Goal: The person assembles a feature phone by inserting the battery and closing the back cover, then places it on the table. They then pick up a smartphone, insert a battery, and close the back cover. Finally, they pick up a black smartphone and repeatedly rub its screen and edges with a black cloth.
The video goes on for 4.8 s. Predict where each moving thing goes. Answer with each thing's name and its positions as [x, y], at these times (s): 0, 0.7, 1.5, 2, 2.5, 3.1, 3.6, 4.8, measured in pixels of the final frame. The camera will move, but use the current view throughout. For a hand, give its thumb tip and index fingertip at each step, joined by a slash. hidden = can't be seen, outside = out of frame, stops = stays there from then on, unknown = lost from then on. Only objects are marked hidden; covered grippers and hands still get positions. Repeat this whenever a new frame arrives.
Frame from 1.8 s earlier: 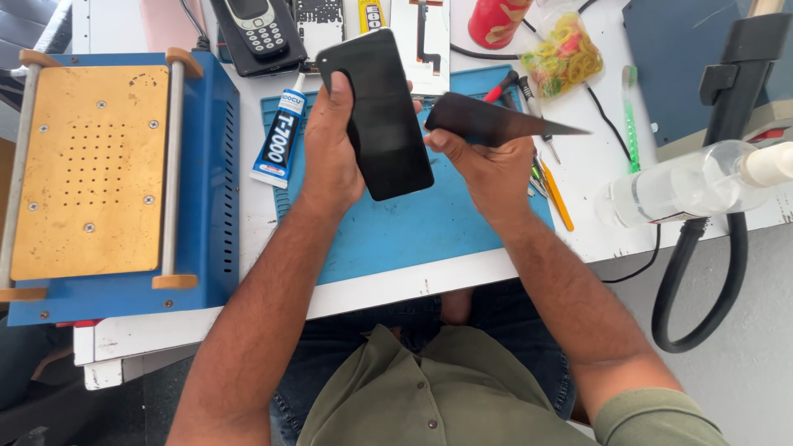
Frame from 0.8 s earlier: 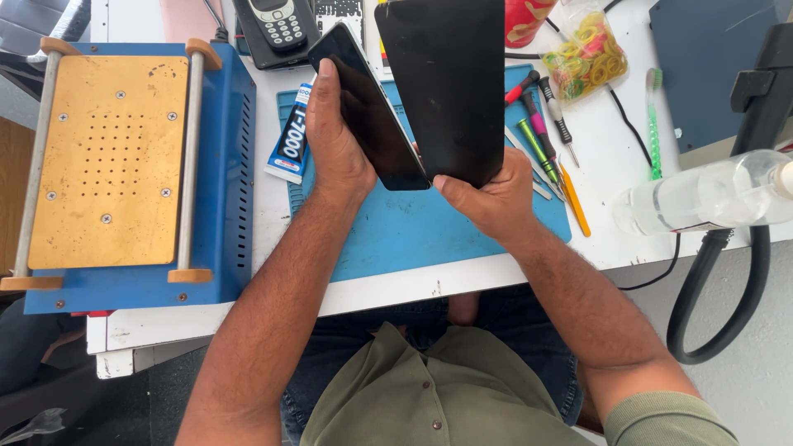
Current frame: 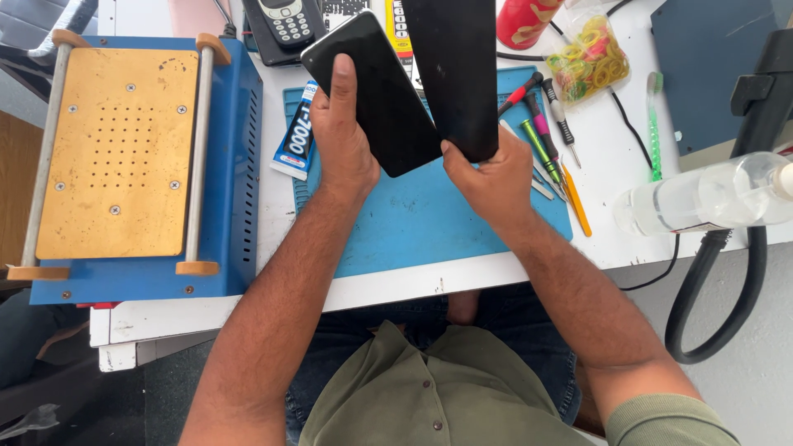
black smartphone: [378, 97] [377, 95] [415, 92] [397, 77] [378, 69] [377, 69] [378, 67] [427, 96]
thin black plastic card: [458, 68] [461, 59] [495, 108] [532, 53] [489, 57] [468, 60] [452, 70] [527, 55]
left hand: [340, 68]/[371, 71] [333, 70]/[374, 72] [426, 101]/[366, 57] [423, 98]/[357, 45] [413, 93]/[339, 43] [409, 92]/[336, 48] [395, 84]/[379, 59] [439, 111]/[437, 93]
right hand: [446, 145]/[453, 151] [445, 137]/[451, 142] [463, 124]/[466, 110] [465, 130]/[459, 134] [454, 134]/[460, 126] [454, 129]/[461, 122] [449, 127]/[457, 122] [475, 118]/[483, 112]

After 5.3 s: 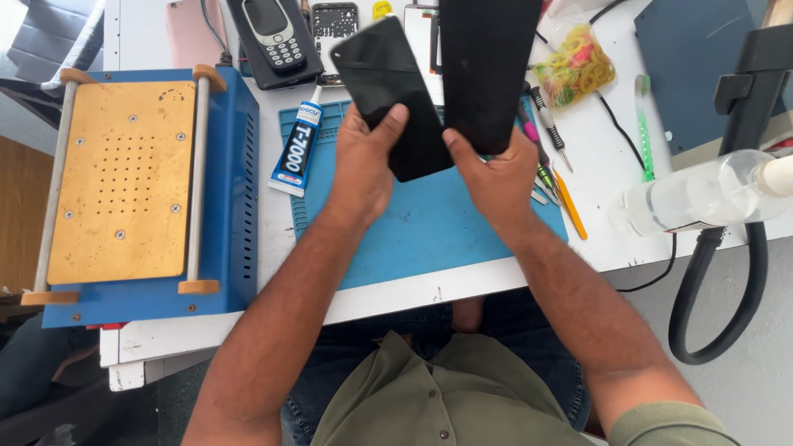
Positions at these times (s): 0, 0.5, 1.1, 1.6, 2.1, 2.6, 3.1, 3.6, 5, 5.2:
black smartphone: [394, 99] [410, 115] [430, 127] [445, 139] [434, 146] [441, 158] [411, 141] [410, 155] [410, 158] [420, 163]
thin black plastic card: [486, 64] [518, 69] [545, 69] [569, 61] [556, 74] [577, 97] [524, 79] [546, 119] [536, 145] [552, 159]
left hand: [408, 111]/[405, 94] [416, 123]/[419, 103] [444, 143]/[440, 130] [456, 156]/[452, 139] [425, 132]/[442, 104] [428, 141]/[452, 112] [398, 112]/[400, 99] [400, 109]/[395, 138] [399, 112]/[407, 122] [420, 123]/[424, 131]
right hand: [452, 135]/[458, 127] [458, 140]/[463, 138] [478, 135]/[483, 136] [486, 128]/[491, 134] [489, 157]/[485, 153] [490, 180]/[494, 174] [468, 142]/[472, 138] [449, 152]/[462, 133] [441, 160]/[451, 154] [450, 163]/[460, 158]

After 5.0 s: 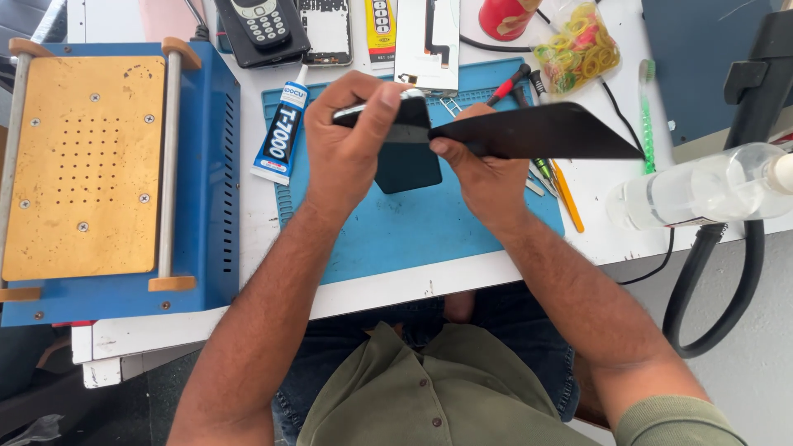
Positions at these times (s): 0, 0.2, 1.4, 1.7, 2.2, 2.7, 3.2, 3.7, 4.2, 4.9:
black smartphone: [401, 144] [412, 150] [450, 161] [448, 158] [456, 164] [448, 159] [445, 146] [440, 140] [450, 149] [444, 146]
thin black plastic card: [535, 131] [552, 147] [604, 168] [640, 114] [643, 199] [550, 216] [566, 19] [593, 39] [583, 48] [551, 71]
left hand: [390, 93]/[399, 105] [412, 106]/[416, 114] [474, 157]/[470, 135] [478, 174]/[475, 135] [486, 180]/[480, 151] [480, 171]/[481, 143] [439, 123]/[471, 97] [440, 115]/[453, 103] [462, 140]/[462, 115] [450, 133]/[455, 113]
right hand: [435, 147]/[445, 140] [444, 150]/[455, 145] [486, 159]/[509, 133] [500, 155]/[513, 137] [495, 171]/[510, 149] [483, 176]/[487, 153] [500, 94]/[514, 49] [480, 112]/[499, 86] [482, 143]/[497, 113] [467, 160]/[484, 137]

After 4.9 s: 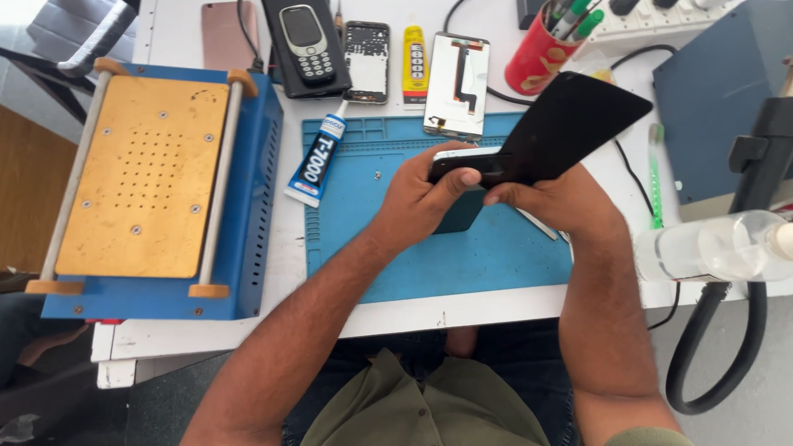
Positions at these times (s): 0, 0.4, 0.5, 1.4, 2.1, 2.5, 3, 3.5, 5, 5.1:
black smartphone: [466, 186] [456, 183] [454, 183] [430, 186] [434, 185] [456, 171] [454, 177] [442, 183] [467, 228] [469, 228]
thin black plastic card: [570, 128] [550, 135] [546, 133] [487, 125] [486, 121] [544, 124] [555, 115] [546, 126] [584, 159] [584, 163]
left hand: [474, 175]/[478, 156] [462, 164]/[468, 152] [456, 162]/[464, 152] [436, 127]/[434, 93] [443, 137]/[434, 95] [427, 151]/[454, 106] [414, 153]/[460, 159] [411, 141]/[477, 157] [487, 190]/[488, 233] [493, 192]/[489, 235]
right hand: [485, 200]/[502, 180] [475, 202]/[488, 172] [472, 203]/[484, 173] [474, 195]/[468, 166] [484, 184]/[482, 150] [527, 140]/[535, 106] [534, 137]/[537, 108] [527, 142]/[533, 113] [528, 177]/[540, 163] [531, 180]/[544, 170]

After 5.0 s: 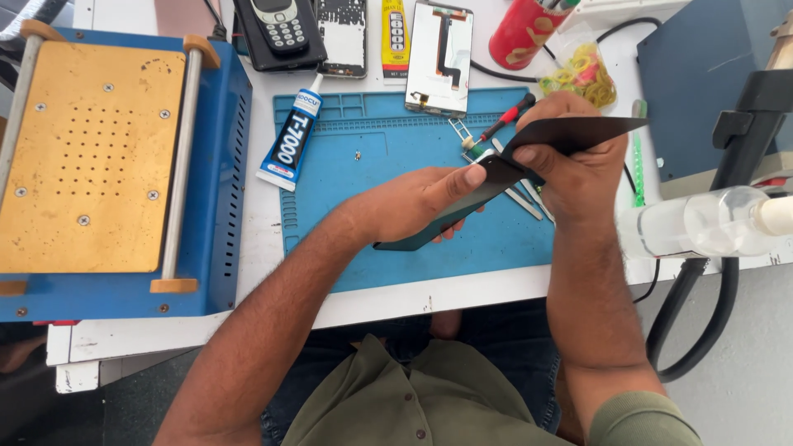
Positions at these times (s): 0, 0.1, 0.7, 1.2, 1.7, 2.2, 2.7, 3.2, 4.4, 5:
black smartphone: [452, 208] [454, 209] [465, 212] [512, 200] [474, 200] [469, 110] [463, 107] [459, 106] [466, 137] [464, 157]
thin black plastic card: [572, 134] [573, 139] [602, 134] [584, 179] [553, 101] [605, 45] [644, 47] [630, 50] [620, 49] [557, 81]
left hand: [474, 167]/[473, 214] [480, 170]/[474, 216] [501, 178]/[490, 202] [522, 206]/[491, 220] [483, 211]/[483, 184] [422, 106]/[442, 98] [413, 108]/[426, 75] [401, 104]/[422, 75] [436, 130]/[447, 108] [440, 142]/[451, 121]
right hand: [515, 153]/[527, 140] [519, 156]/[531, 147] [539, 152]/[551, 142] [521, 188]/[528, 163] [552, 120]/[563, 99] [606, 63]/[612, 38] [595, 74]/[580, 59] [582, 79]/[580, 44] [555, 105]/[553, 82] [526, 116]/[529, 95]

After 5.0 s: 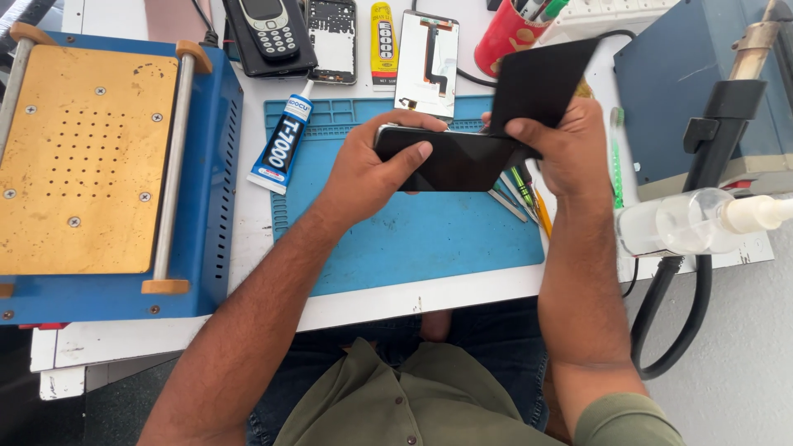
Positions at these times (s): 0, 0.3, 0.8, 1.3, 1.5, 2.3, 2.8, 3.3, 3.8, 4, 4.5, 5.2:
black smartphone: [451, 161] [448, 169] [450, 178] [450, 178] [455, 175] [409, 103] [409, 104] [435, 105] [446, 138] [440, 159] [431, 153] [395, 165]
thin black plastic card: [539, 89] [480, 114] [459, 125] [458, 114] [469, 112] [581, 78] [540, 93] [552, 83] [542, 106] [534, 135] [521, 132] [557, 113]
left hand: [428, 146]/[439, 127] [435, 159]/[441, 146] [439, 168]/[432, 155] [445, 167]/[437, 122] [445, 167]/[440, 132] [344, 88]/[359, 78] [339, 90]/[353, 81] [388, 103]/[389, 99] [464, 184]/[433, 96] [469, 194]/[443, 108] [449, 182]/[435, 135] [368, 139]/[377, 151]
right hand: [510, 122]/[512, 103] [477, 141]/[479, 128] [462, 150]/[462, 139] [459, 141]/[460, 126] [468, 142]/[470, 127] [543, 87]/[540, 63] [498, 115]/[495, 91] [519, 102]/[526, 71] [506, 145]/[511, 114] [492, 175]/[497, 132] [478, 174]/[477, 153] [521, 140]/[509, 134]

